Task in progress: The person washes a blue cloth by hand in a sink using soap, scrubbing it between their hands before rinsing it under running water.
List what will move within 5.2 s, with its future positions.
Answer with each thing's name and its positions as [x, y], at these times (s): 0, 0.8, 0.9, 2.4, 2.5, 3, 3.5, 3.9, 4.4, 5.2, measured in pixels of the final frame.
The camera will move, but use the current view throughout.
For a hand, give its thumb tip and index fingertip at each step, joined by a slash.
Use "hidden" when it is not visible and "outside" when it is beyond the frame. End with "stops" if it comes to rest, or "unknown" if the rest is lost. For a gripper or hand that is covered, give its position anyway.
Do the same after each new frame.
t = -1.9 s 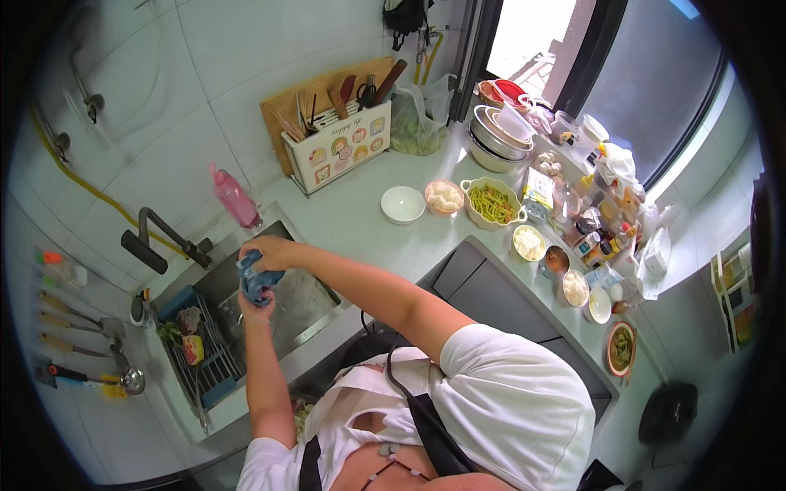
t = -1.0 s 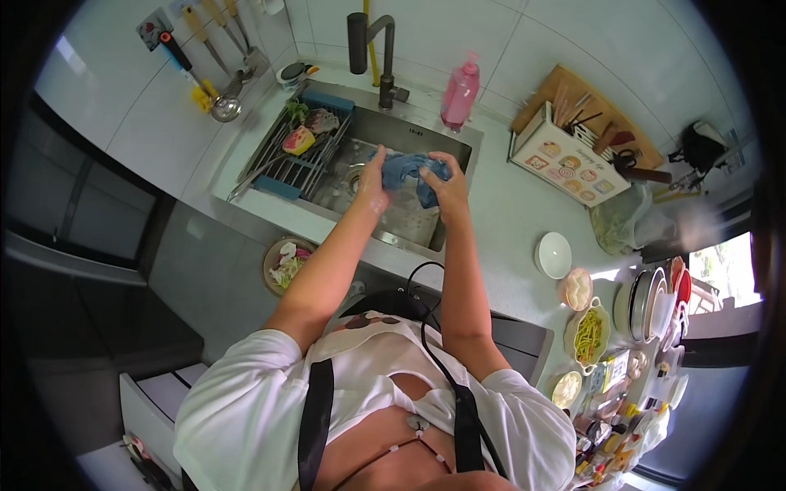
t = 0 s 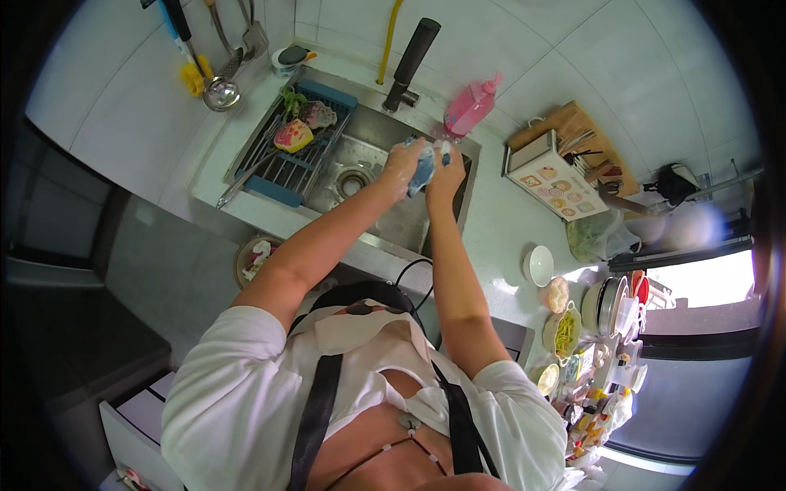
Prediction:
blue cloth: [424, 167] [407, 154] [396, 154] [396, 166] [385, 173] [381, 177] [382, 181] [385, 186] [400, 163] [398, 153]
left hand: [419, 138]/[422, 149] [399, 124]/[404, 143] [393, 123]/[399, 142] [387, 143]/[403, 155] [385, 141]/[396, 149] [379, 141]/[381, 157] [376, 156]/[378, 166] [379, 156]/[380, 170] [394, 140]/[396, 150] [375, 135]/[372, 137]
right hand: [437, 145]/[439, 148] [414, 139]/[413, 141] [406, 143]/[407, 143] [402, 178]/[406, 157] [383, 187]/[388, 167] [383, 168]/[392, 162] [387, 170]/[394, 170] [394, 171]/[399, 173] [407, 144]/[410, 147] [430, 150]/[422, 152]

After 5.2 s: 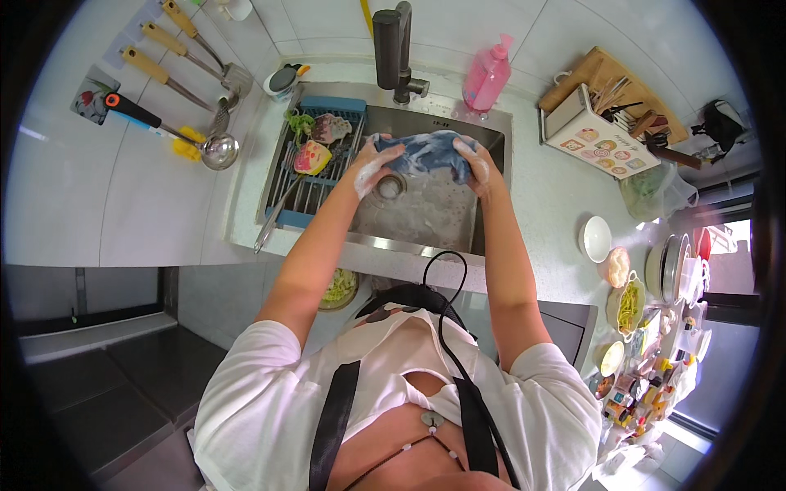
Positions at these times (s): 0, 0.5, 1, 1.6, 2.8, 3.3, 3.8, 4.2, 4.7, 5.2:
blue cloth: [425, 152] [422, 154] [414, 155] [426, 155] [419, 164] [396, 160] [423, 163] [429, 167] [437, 160] [429, 155]
left hand: [395, 140]/[393, 141] [368, 125]/[370, 124] [403, 123]/[407, 116] [428, 164]/[407, 133] [375, 146]/[376, 142] [398, 128]/[402, 124] [413, 126]/[418, 128] [421, 131]/[429, 136] [389, 148]/[390, 146] [428, 159]/[427, 132]
right hand: [458, 142]/[452, 144] [491, 158]/[483, 159] [453, 174]/[455, 165] [454, 138]/[448, 143] [462, 162]/[463, 159] [395, 162]/[405, 148] [421, 142]/[431, 139] [437, 128]/[446, 129] [476, 117]/[472, 117] [447, 137]/[447, 121]

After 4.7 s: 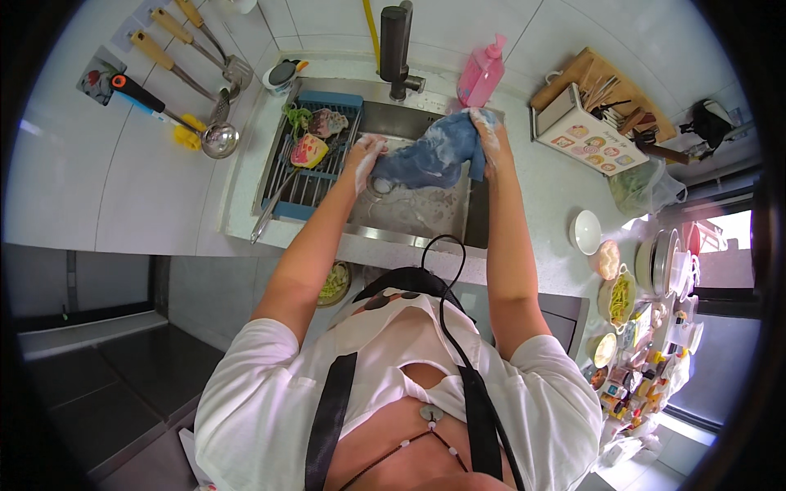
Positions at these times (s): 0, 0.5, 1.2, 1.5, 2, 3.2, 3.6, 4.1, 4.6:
blue cloth: [432, 153] [425, 147] [414, 153] [414, 152] [404, 159] [416, 149] [409, 152] [419, 146] [421, 153]
left hand: [386, 141]/[386, 140] [424, 151]/[423, 126] [395, 133]/[415, 136] [357, 129]/[374, 127] [388, 136]/[408, 138] [391, 140]/[405, 144] [377, 137]/[408, 137] [373, 140]/[387, 136] [389, 141]/[403, 140]
right hand: [471, 112]/[467, 112] [444, 130]/[443, 116] [422, 152]/[430, 149] [473, 136]/[463, 138] [420, 146]/[404, 147] [428, 147]/[417, 128] [421, 133]/[433, 143] [431, 135]/[435, 146] [431, 144]/[436, 143]

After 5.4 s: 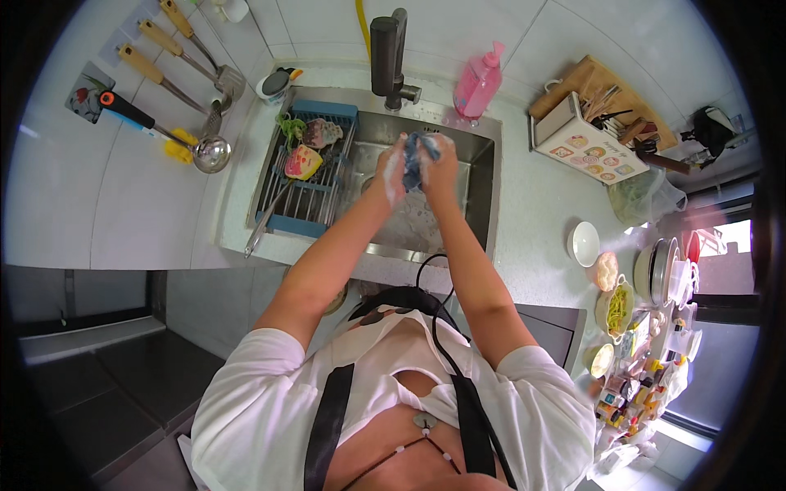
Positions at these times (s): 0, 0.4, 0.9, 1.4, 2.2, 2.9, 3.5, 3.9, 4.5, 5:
blue cloth: [414, 160] [413, 164] [407, 157] [408, 156] [401, 167] [397, 167] [410, 168] [419, 158] [401, 163] [404, 170]
left hand: [402, 131]/[414, 142] [412, 139]/[424, 145] [376, 131]/[392, 137] [355, 155]/[372, 164] [400, 151]/[416, 152] [393, 144]/[402, 143] [405, 153]/[415, 154] [382, 143]/[387, 145] [381, 126]/[399, 133] [366, 146]/[372, 143]
right hand: [419, 147]/[424, 144] [418, 157]/[426, 151] [428, 170]/[436, 156] [451, 136]/[437, 131] [391, 159]/[400, 156] [393, 151]/[402, 145] [425, 134]/[428, 140] [482, 141]/[475, 149] [416, 193]/[420, 174] [460, 153]/[454, 146]

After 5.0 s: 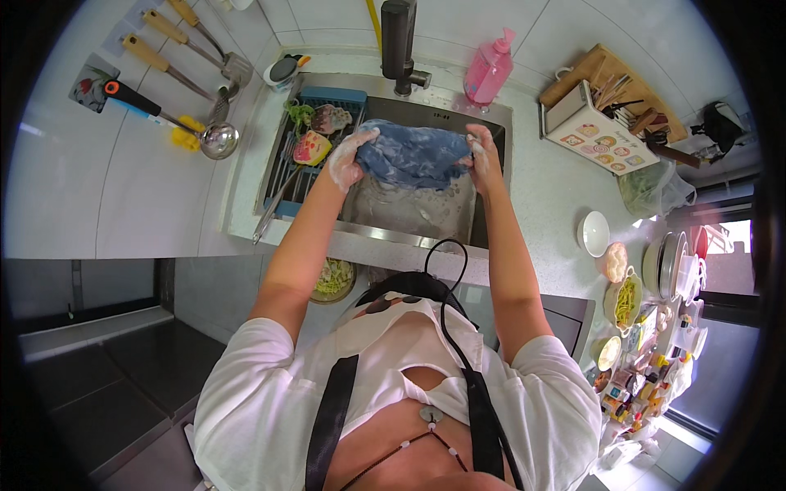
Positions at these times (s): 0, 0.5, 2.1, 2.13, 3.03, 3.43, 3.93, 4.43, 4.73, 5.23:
blue cloth: [415, 155] [397, 139] [408, 155] [409, 155] [411, 145] [402, 151] [420, 149] [421, 154] [416, 148] [430, 143]
left hand: [376, 130]/[382, 127] [385, 106]/[394, 110] [385, 143]/[391, 143] [384, 144]/[390, 144] [402, 120]/[400, 121] [390, 118]/[399, 127] [411, 131]/[416, 137] [411, 133]/[425, 137] [392, 133]/[393, 124] [414, 135]/[418, 122]
right hand: [472, 138]/[465, 131] [397, 178]/[406, 137] [423, 178]/[428, 135] [423, 179]/[426, 140] [403, 148]/[413, 138] [395, 149]/[403, 148] [426, 133]/[429, 134] [431, 128]/[439, 132] [434, 131]/[439, 130] [443, 129]/[458, 123]

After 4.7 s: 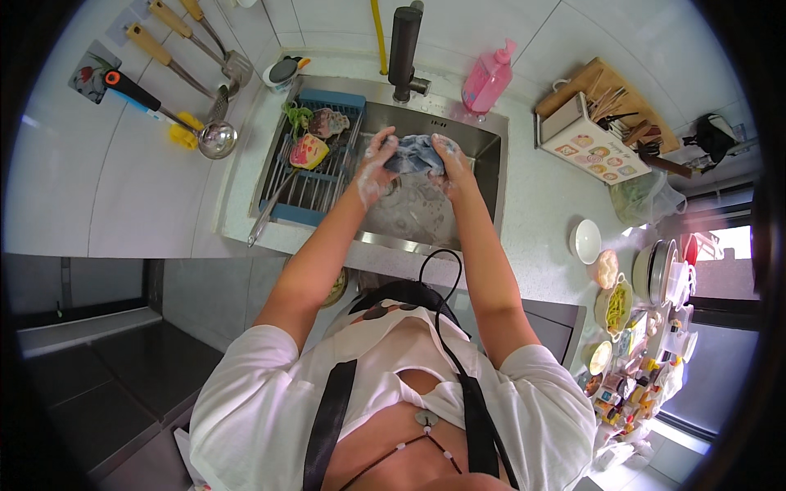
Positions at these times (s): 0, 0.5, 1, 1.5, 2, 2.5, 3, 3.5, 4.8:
blue cloth: [415, 155] [429, 150] [423, 150] [419, 156] [420, 151] [421, 151] [430, 152] [434, 149] [437, 134]
left hand: [392, 139]/[393, 130] [414, 142]/[418, 129] [415, 140]/[411, 128] [404, 124]/[416, 129] [404, 121]/[419, 127] [401, 114]/[409, 130] [416, 130]/[427, 139] [398, 132]/[413, 132] [448, 146]/[432, 118]
right hand: [434, 138]/[438, 138] [443, 137]/[457, 131] [432, 139]/[436, 140] [411, 160]/[423, 147] [415, 151]/[421, 151] [418, 142]/[425, 149] [444, 124]/[446, 132] [469, 129]/[463, 124] [451, 125]/[454, 119]

